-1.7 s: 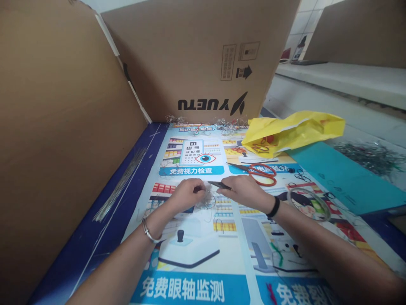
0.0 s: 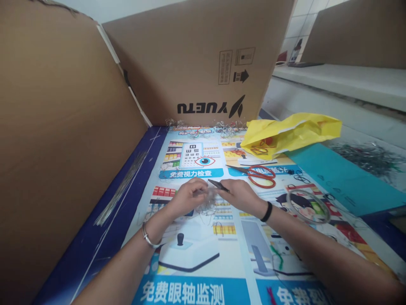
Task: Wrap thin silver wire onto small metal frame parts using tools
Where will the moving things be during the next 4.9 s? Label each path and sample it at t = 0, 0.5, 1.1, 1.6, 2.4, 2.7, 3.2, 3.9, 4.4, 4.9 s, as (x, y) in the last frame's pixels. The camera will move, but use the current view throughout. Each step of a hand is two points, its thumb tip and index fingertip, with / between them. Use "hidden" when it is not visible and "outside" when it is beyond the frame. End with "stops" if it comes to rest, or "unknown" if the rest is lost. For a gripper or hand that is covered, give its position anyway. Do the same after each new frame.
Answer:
small dark pliers: (220, 186) (218, 192) stops
right hand: (216, 189)/(225, 195) (213, 195)/(221, 197) (217, 195)/(221, 195) (215, 197)/(223, 197) (215, 197)/(227, 200) (216, 195)/(224, 198) (222, 191)/(225, 191) (224, 185)/(224, 187) (224, 185)/(224, 187) (226, 188)/(225, 192)

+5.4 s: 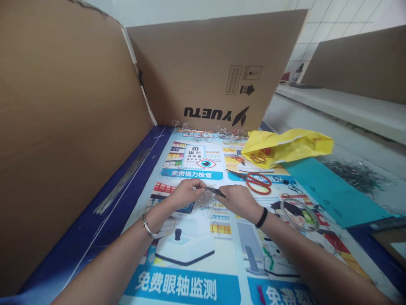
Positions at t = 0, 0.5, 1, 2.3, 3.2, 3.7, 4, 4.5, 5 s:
small dark pliers: (219, 193) (219, 194) (218, 192) (219, 191) (225, 186) (225, 191) (222, 192) (219, 194) (218, 195)
left hand: (204, 190)/(206, 194) (203, 191)/(205, 195) (203, 192)/(205, 197) (204, 194)/(206, 197) (205, 194)/(207, 197) (206, 196)/(209, 199) (206, 197)/(209, 200) (205, 198)/(206, 204) (207, 198)/(205, 204)
right hand: (216, 196)/(224, 198) (215, 197)/(223, 198) (225, 189)/(225, 193) (226, 191)/(226, 194) (228, 184)/(227, 185) (226, 187)/(225, 188) (225, 188)/(226, 190) stops

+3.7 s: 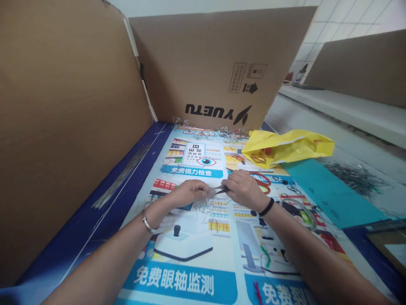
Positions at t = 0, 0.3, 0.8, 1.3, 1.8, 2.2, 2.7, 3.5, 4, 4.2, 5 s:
small dark pliers: (225, 189) (221, 190) (218, 193) (218, 193) (218, 194) (217, 194) (218, 194) (216, 195) (215, 193) (221, 186) (219, 189)
left hand: (206, 194)/(208, 197) (205, 195)/(208, 198) (205, 195)/(206, 201) (206, 196)/(204, 202) (205, 195)/(203, 201) (205, 197)/(202, 203) (207, 198)/(202, 203) (207, 197)/(199, 201) (207, 195)/(201, 200) (203, 188)/(202, 192) (203, 187)/(202, 192)

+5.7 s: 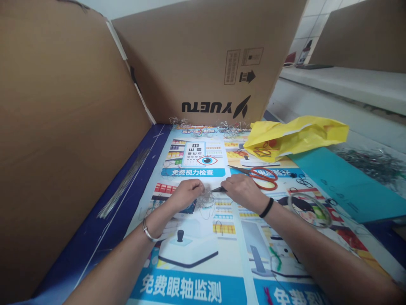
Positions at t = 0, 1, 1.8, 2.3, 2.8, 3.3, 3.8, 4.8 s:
left hand: (202, 188)/(202, 195) (210, 192)/(211, 190) (199, 180)/(201, 182) (201, 183)/(204, 186) (203, 183)/(206, 186) (205, 183)/(207, 186) (205, 183)/(209, 187) (207, 185)/(211, 188)
right hand: (227, 186)/(227, 190) (226, 187)/(227, 189) (215, 192)/(220, 198) (219, 192)/(216, 195) (217, 191)/(220, 195) (219, 193)/(214, 192) (215, 192)/(217, 197) (216, 191)/(217, 194)

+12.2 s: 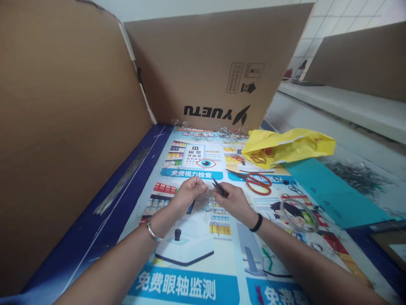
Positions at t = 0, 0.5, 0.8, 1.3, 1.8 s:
right hand: (215, 193)/(215, 195) (217, 191)/(219, 186) (222, 189)/(224, 187) (217, 190)/(223, 191) (216, 191)/(221, 193)

